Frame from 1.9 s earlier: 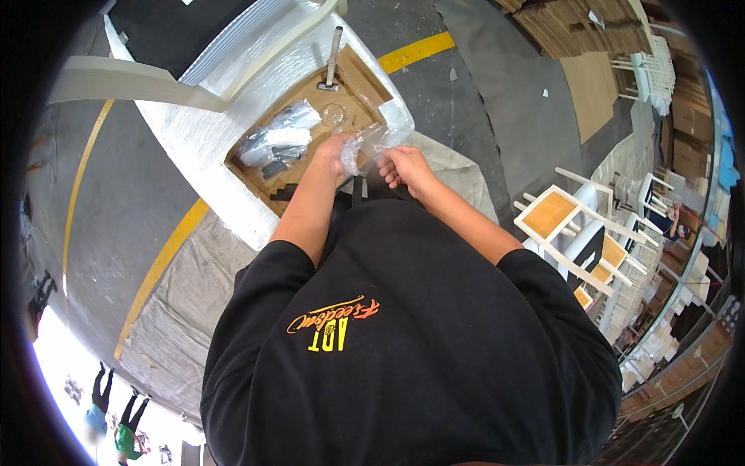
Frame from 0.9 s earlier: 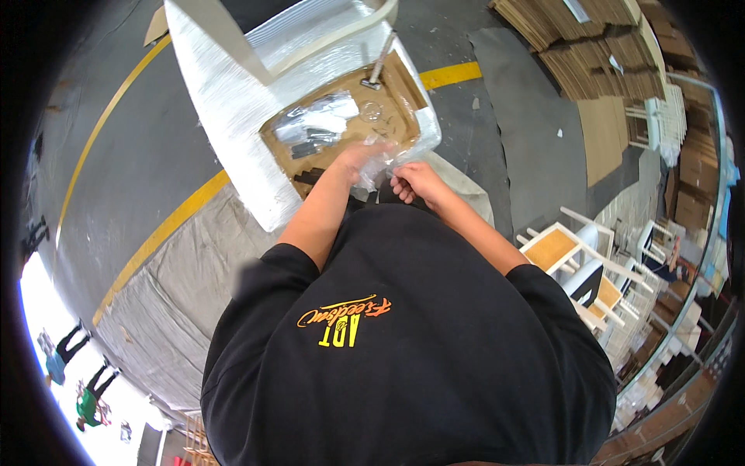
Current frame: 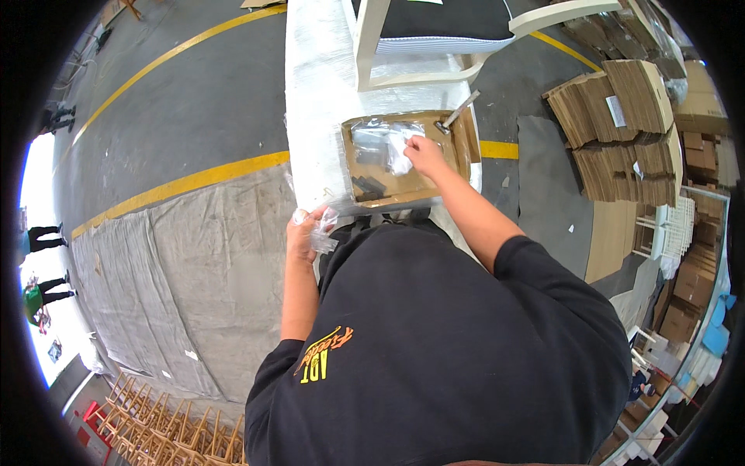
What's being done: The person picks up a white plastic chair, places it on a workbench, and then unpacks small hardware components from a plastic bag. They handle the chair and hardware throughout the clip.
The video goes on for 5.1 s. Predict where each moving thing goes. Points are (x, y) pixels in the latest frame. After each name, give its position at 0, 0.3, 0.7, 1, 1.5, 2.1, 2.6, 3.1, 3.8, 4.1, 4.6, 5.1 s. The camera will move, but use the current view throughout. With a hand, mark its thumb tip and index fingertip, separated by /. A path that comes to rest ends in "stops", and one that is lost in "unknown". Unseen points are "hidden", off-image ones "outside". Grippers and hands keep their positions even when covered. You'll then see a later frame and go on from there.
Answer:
crumpled clear plastic wrapping: (320, 230) (353, 200) (394, 193) (389, 199) (379, 206) (382, 202) (383, 196) (375, 193) (393, 201) (392, 196) (396, 197) (399, 188)
clear plastic bag of hardware: (396, 156) (419, 171) (441, 170) (422, 182) (408, 186) (422, 179) (433, 170) (423, 160) (409, 151) (410, 142) (412, 139) (409, 131)
left hand: (317, 211)/(311, 210) (360, 176)/(368, 164) (430, 177)/(429, 166) (414, 179)/(416, 171) (411, 181)/(408, 174) (420, 180)/(418, 174) (418, 178)/(414, 169) (408, 169)/(404, 157) (411, 160)/(415, 160) (409, 157)/(409, 146) (416, 155)/(413, 150) (411, 151)/(408, 149)
right hand: (405, 149)/(406, 151) (434, 162)/(435, 163) (456, 159)/(454, 159) (427, 182)/(432, 166) (415, 177)/(417, 174) (428, 166)/(428, 167) (445, 152)/(441, 153) (436, 151)/(431, 147) (437, 174)/(427, 161) (438, 177)/(430, 160) (430, 165)/(431, 158) (420, 165)/(422, 161)

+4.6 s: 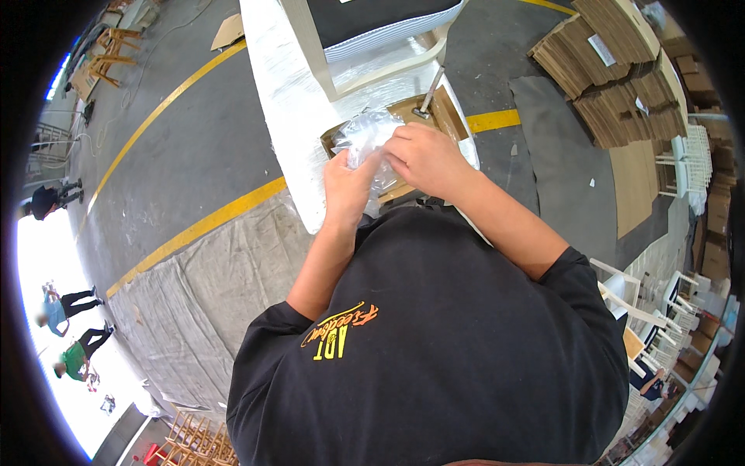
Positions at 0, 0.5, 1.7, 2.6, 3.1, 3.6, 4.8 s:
crumpled clear plastic wrapping: (372, 198) (375, 189) (380, 182) (389, 176) (384, 177) (379, 177) (368, 187)
left hand: (379, 153)/(377, 149) (375, 151)/(374, 149) (379, 147)/(375, 138) (382, 143)/(377, 139) (379, 143)/(373, 130) (374, 142)/(367, 131) (368, 149)/(365, 142)
right hand: (393, 158)/(393, 152) (388, 161)/(389, 157) (391, 147)/(394, 146) (394, 138)/(394, 143) (394, 136)/(391, 143) (392, 140)/(389, 144) (407, 161)/(407, 160)

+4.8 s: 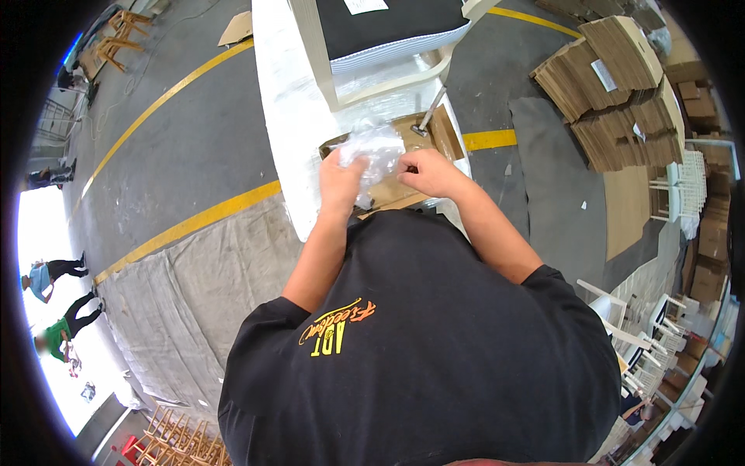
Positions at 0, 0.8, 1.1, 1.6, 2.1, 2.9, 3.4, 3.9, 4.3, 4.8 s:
crumpled clear plastic wrapping: (363, 196) (323, 233) (330, 217) (341, 218) (351, 215) (361, 180) (351, 188) (348, 180) (334, 175) (328, 182)
clear plastic bag of hardware: (375, 153) (323, 201) (334, 180) (350, 175) (356, 178) (385, 163) (366, 163) (361, 155) (359, 150) (357, 168)
left hand: (366, 159)/(364, 151) (313, 208)/(311, 198) (318, 192)/(315, 182) (331, 191)/(329, 182) (344, 183)/(348, 182) (374, 174)/(363, 162) (352, 180)/(348, 174) (347, 164)/(342, 156) (338, 169)/(334, 162) (337, 174)/(332, 172)
right hand: (403, 173)/(403, 172) (443, 116)/(445, 122) (442, 118)/(443, 121) (399, 99)/(401, 101) (380, 194)/(362, 163) (387, 156)/(381, 157) (370, 143)/(373, 145) (372, 144)/(375, 136) (386, 136)/(389, 123) (387, 160)/(388, 157)

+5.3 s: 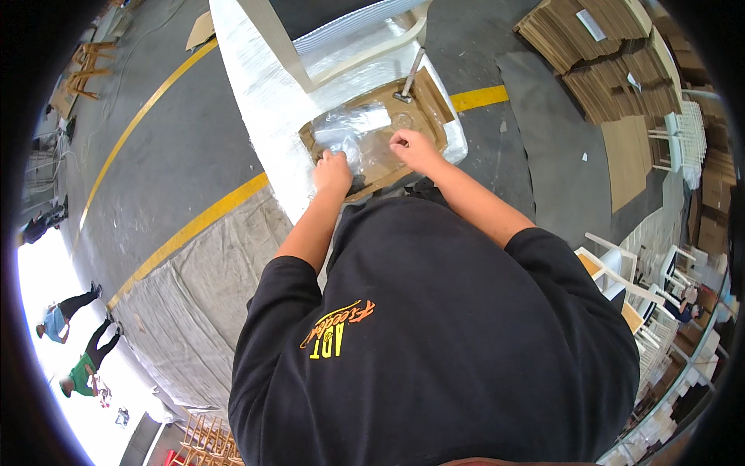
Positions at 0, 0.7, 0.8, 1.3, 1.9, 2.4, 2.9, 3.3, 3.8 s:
crumpled clear plastic wrapping: (332, 157) (366, 202) (364, 207) (356, 212) (340, 217) (347, 198) (366, 200) (365, 203) (361, 214)
left hand: (347, 166)/(341, 158) (356, 181)/(363, 184) (354, 184)/(363, 186) (350, 195)/(359, 196) (329, 194)/(331, 190) (343, 167)/(349, 167) (358, 178)/(363, 178) (351, 176)/(366, 182) (345, 186)/(362, 196)
right hand: (392, 145)/(393, 143) (371, 187)/(377, 193) (371, 189)/(378, 196) (363, 172)/(377, 183) (356, 160)/(365, 158) (359, 152)/(358, 156) (365, 181)/(370, 186) (370, 179)/(371, 188) (372, 177)/(376, 186)

